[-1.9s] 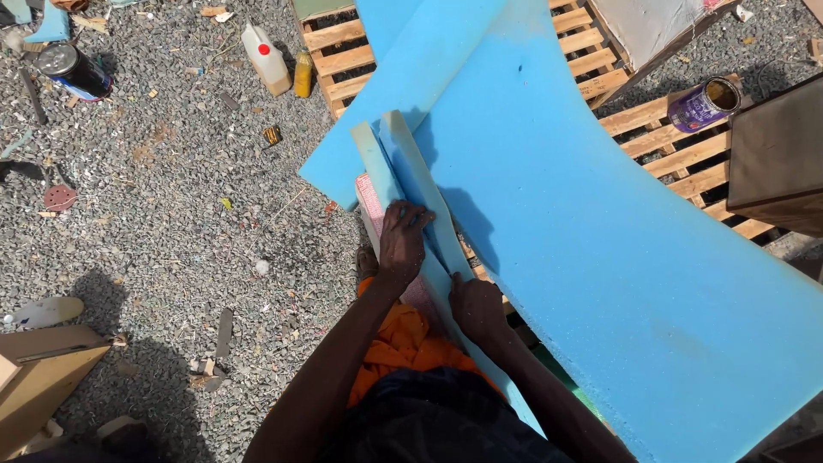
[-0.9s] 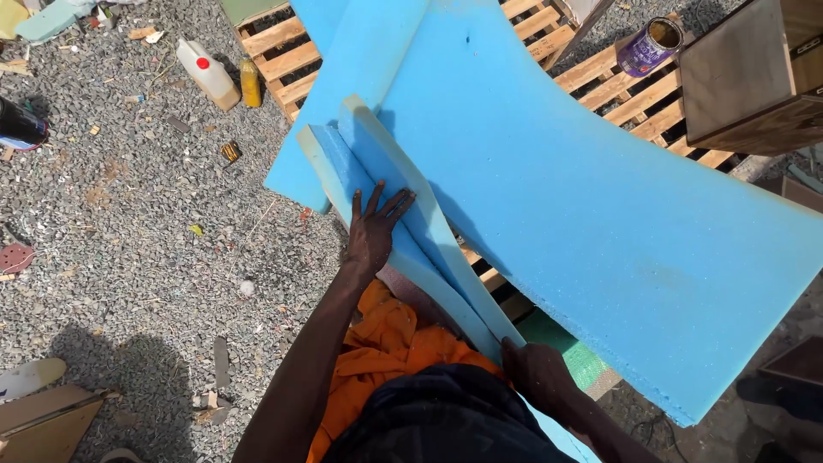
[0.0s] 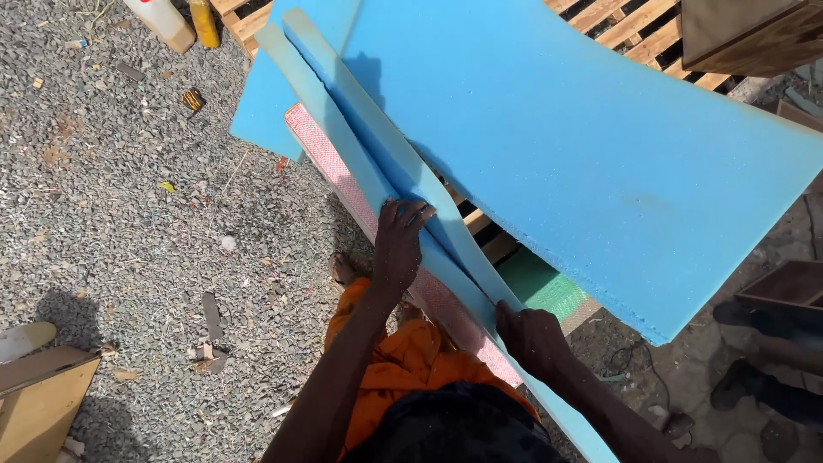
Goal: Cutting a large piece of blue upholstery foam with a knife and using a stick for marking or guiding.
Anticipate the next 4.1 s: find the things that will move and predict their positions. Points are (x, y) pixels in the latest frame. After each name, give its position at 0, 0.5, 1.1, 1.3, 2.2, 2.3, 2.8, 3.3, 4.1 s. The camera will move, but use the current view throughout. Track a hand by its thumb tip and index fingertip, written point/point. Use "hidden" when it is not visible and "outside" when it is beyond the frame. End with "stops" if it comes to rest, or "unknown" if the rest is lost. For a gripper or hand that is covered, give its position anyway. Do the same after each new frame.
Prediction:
long blue foam strip: (431, 238) (459, 261) (453, 260) (442, 233) (431, 219) (430, 217) (432, 218) (432, 223) (452, 255)
thin orange cutting blade: (486, 293) (507, 313) (511, 331) (482, 283) (471, 278) (476, 281) (515, 326) (532, 362) (542, 377)
left hand: (432, 215)/(428, 207) (427, 213)/(456, 199) (448, 227)/(447, 221) (478, 259)/(470, 254) (438, 258)/(468, 228) (437, 256)/(470, 227) (441, 256)/(476, 227) (440, 254)/(470, 227) (487, 311)/(514, 298)
right hand: (496, 315)/(501, 310) (525, 339)/(523, 320) (528, 354)/(526, 340) (496, 309)/(496, 293) (486, 305)/(485, 290) (493, 307)/(492, 293) (531, 360)/(529, 344) (553, 387)/(548, 374) (561, 414)/(554, 392)

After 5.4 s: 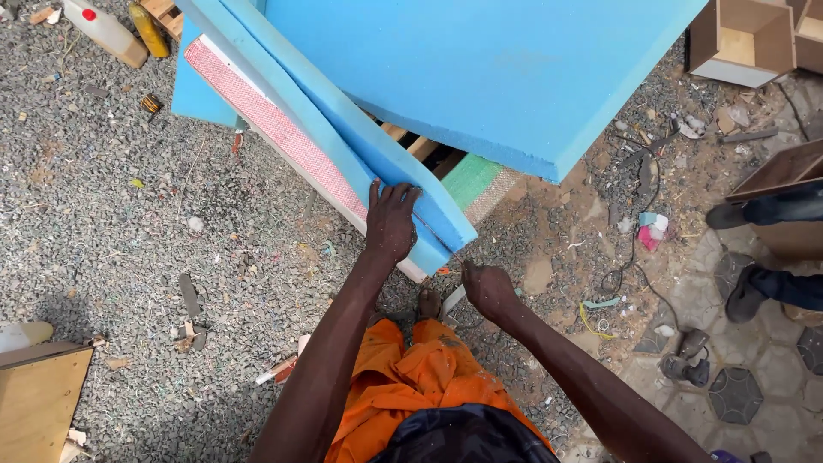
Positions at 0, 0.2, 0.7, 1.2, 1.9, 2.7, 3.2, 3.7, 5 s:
long blue foam strip: (329, 126) (342, 135) (349, 135) (350, 149) (339, 137) (302, 100) (244, 41) outside (192, 0)
thin orange cutting blade: hidden hidden (471, 272) (464, 276) (482, 293) (365, 143) outside outside outside
left hand: (408, 214)/(417, 189) (404, 209)/(422, 187) (399, 212)/(424, 183) (396, 217)/(421, 182) (393, 225)/(421, 179) (423, 217)/(418, 206) (338, 178)/(351, 175) outside outside
right hand: (463, 275)/(466, 263) (474, 288)/(478, 278) (485, 301)/(482, 288) (500, 305)/(484, 297) (500, 320)/(513, 340) unknown

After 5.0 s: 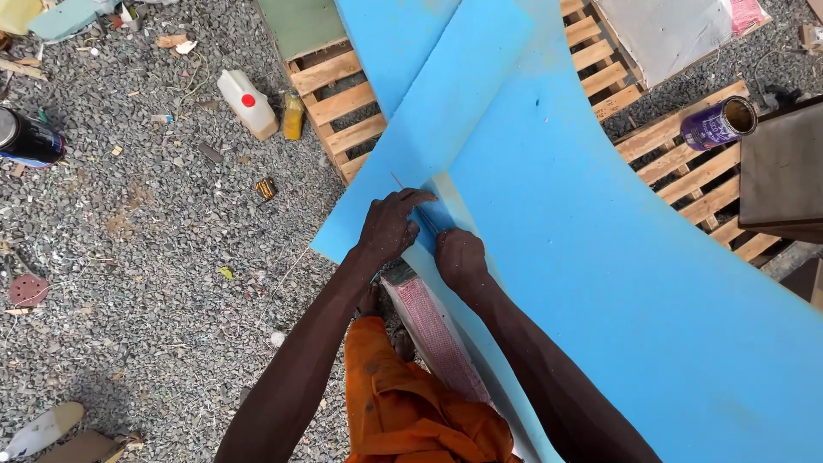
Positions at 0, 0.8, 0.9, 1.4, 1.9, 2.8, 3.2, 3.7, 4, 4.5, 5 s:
long blue foam strip: (491, 341) (498, 344) (502, 345) (505, 352) (501, 359) (510, 385) (495, 380) (506, 381) (500, 394) (499, 398) (493, 382)
thin orange cutting blade: (417, 206) (439, 241) (449, 258) (468, 294) (465, 303) (459, 294) (461, 299) (478, 328) (476, 341) (469, 326) (474, 339)
left hand: (415, 216)/(437, 195) (410, 229)/(440, 204) (407, 227)/(439, 203) (415, 226)/(439, 203) (419, 230)/(434, 215) (449, 292)/(466, 274) (446, 298)/(466, 275) (446, 313)/(470, 282) (425, 306)/(446, 273) (469, 327)/(465, 313) (458, 332)/(466, 307)
right hand: (442, 237)/(450, 246) (463, 276)/(467, 289) (478, 305)/(484, 318) (493, 330)/(502, 354) (482, 344)/(489, 349) (460, 319)/(468, 331) (467, 326)/(471, 340) (496, 367)/(497, 382) (496, 382)/(498, 395) (466, 351)/(471, 358) (482, 367)/(488, 378)

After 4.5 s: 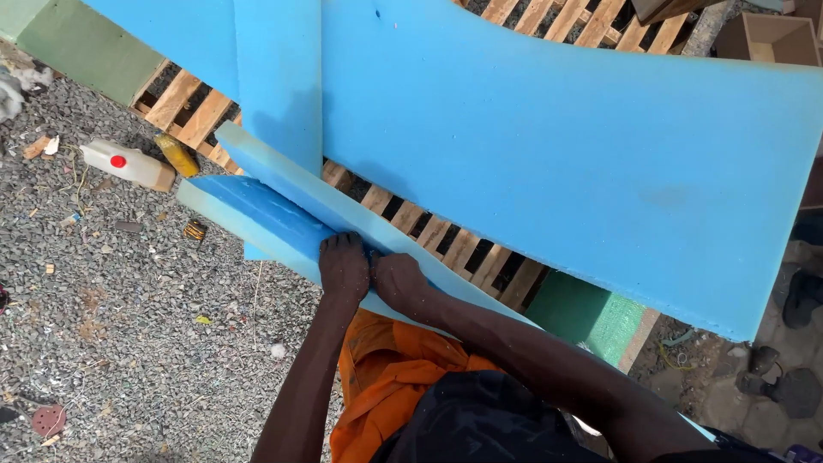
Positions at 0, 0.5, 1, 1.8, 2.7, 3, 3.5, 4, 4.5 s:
long blue foam strip: (424, 296) (422, 286) (418, 277) (428, 283) (453, 296) (457, 303) (452, 302) (465, 311) (482, 325)
thin orange cutting blade: (366, 248) (385, 258) (388, 257) (430, 281) (454, 293) (490, 320) (507, 328) (530, 339) (535, 348)
left hand: (360, 249)/(353, 239) (365, 259)/(364, 234) (368, 265)/(366, 232) (395, 270)/(387, 243) (422, 296)/(426, 260) (422, 301)/(427, 265) (476, 310)/(461, 290) (487, 333)/(492, 299) (497, 347)/(503, 311)
right hand: (372, 271)/(385, 275) (403, 277)/(416, 284) (412, 278)/(425, 283) (453, 298)/(465, 304) (484, 316)/(496, 327) (515, 340)/(527, 345) (531, 344)/(543, 353) (559, 352)/(569, 362) (570, 371)/(581, 381)

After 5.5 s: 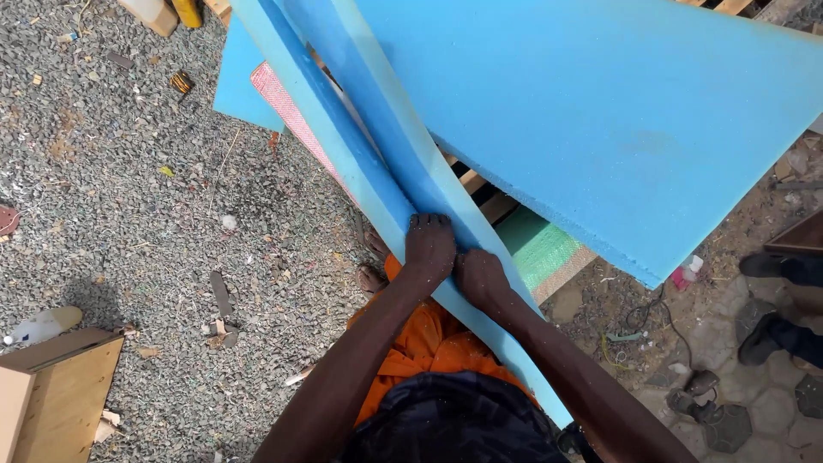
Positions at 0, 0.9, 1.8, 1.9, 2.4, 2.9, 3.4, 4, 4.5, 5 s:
long blue foam strip: (401, 193) (405, 204) (415, 215) (416, 216) (429, 231) (433, 241) (435, 243) (428, 259) (421, 297) (407, 310)
thin orange cutting blade: hidden (459, 265) (497, 315) (495, 312) (496, 315) (497, 316) (519, 346) (520, 355) (522, 364) (550, 385)
left hand: (447, 233)/(443, 217) (431, 253)/(447, 227) (468, 282)/(467, 253) (482, 293)/(485, 277) (470, 307)/(490, 278) (477, 312)/(494, 277) (510, 344)/(516, 316) (491, 355)/(521, 318) (504, 365)/(534, 321) (498, 351)/(523, 318)
right hand: (459, 263)/(464, 276) (481, 291)/(485, 303) (517, 339)/(520, 355) (508, 332)/(519, 334) (519, 346)/(524, 357) (520, 345)/(523, 357) (534, 370)/(537, 381) (570, 401)/(574, 402) (555, 426)/(562, 432) (581, 427)/(587, 444)

